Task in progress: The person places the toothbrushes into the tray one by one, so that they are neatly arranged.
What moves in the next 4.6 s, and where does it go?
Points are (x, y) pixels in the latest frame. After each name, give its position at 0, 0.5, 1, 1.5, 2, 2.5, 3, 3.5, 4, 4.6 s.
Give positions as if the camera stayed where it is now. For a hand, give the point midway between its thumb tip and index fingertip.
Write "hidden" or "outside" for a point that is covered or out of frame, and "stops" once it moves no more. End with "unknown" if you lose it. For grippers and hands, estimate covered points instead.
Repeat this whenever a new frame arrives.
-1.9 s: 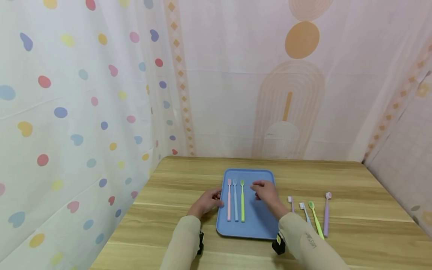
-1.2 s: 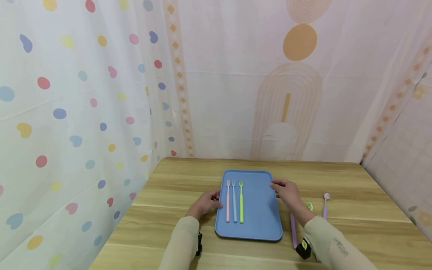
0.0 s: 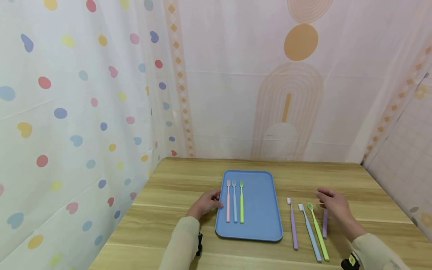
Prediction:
purple toothbrush with round head: (325, 216) (325, 216) (325, 216) (324, 215) (327, 216) (327, 212) (324, 207) (318, 202) (309, 200) (295, 196)
right hand: (306, 190) (321, 201) (318, 207) (312, 207) (312, 209) (314, 205) (312, 199) (306, 196) (297, 193) (283, 190)

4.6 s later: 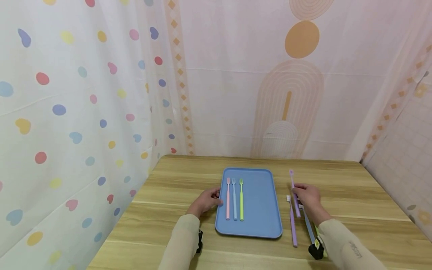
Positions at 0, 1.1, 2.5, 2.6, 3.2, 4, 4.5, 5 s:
purple toothbrush with round head: (294, 194) (267, 195) (251, 198) (251, 198) (248, 199) stops
right hand: (282, 188) (257, 188) (240, 191) (240, 191) (237, 192) (237, 193) (236, 193) (239, 190)

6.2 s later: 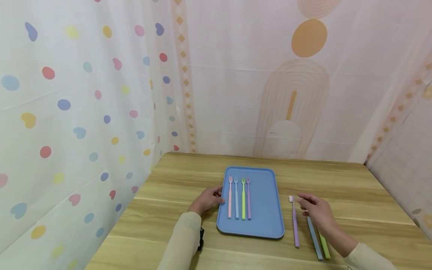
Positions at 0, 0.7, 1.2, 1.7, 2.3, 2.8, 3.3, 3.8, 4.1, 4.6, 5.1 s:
lime green toothbrush: (320, 230) (320, 230) (320, 230) (320, 229) (321, 228) (321, 228) (323, 225) (324, 215) (320, 211) (314, 206) (307, 203)
right hand: (287, 196) (307, 207) (308, 216) (307, 219) (305, 218) (306, 218) (307, 215) (310, 205) (307, 201) (301, 197) (295, 194)

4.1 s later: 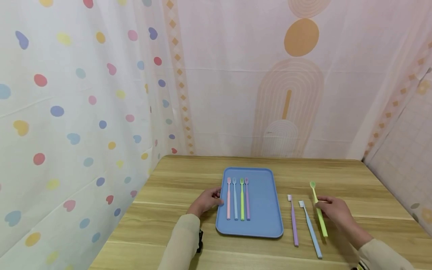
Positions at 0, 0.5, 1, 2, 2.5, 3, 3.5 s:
lime green toothbrush: (319, 209) (312, 204) (305, 201) (288, 197) (279, 194) (267, 195) hidden
right hand: (306, 200) (299, 196) (293, 193) (276, 189) (267, 187) (256, 188) unknown

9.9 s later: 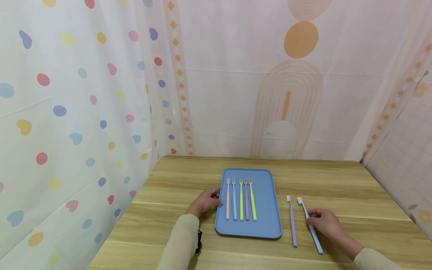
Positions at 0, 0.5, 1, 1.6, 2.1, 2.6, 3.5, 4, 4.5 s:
light blue toothbrush: (311, 225) (305, 216) (298, 207) (289, 201) (278, 199) (269, 198) (260, 198) stops
right hand: (296, 215) (292, 207) (286, 198) (277, 192) (267, 191) (258, 190) (250, 191) (250, 194) (251, 195)

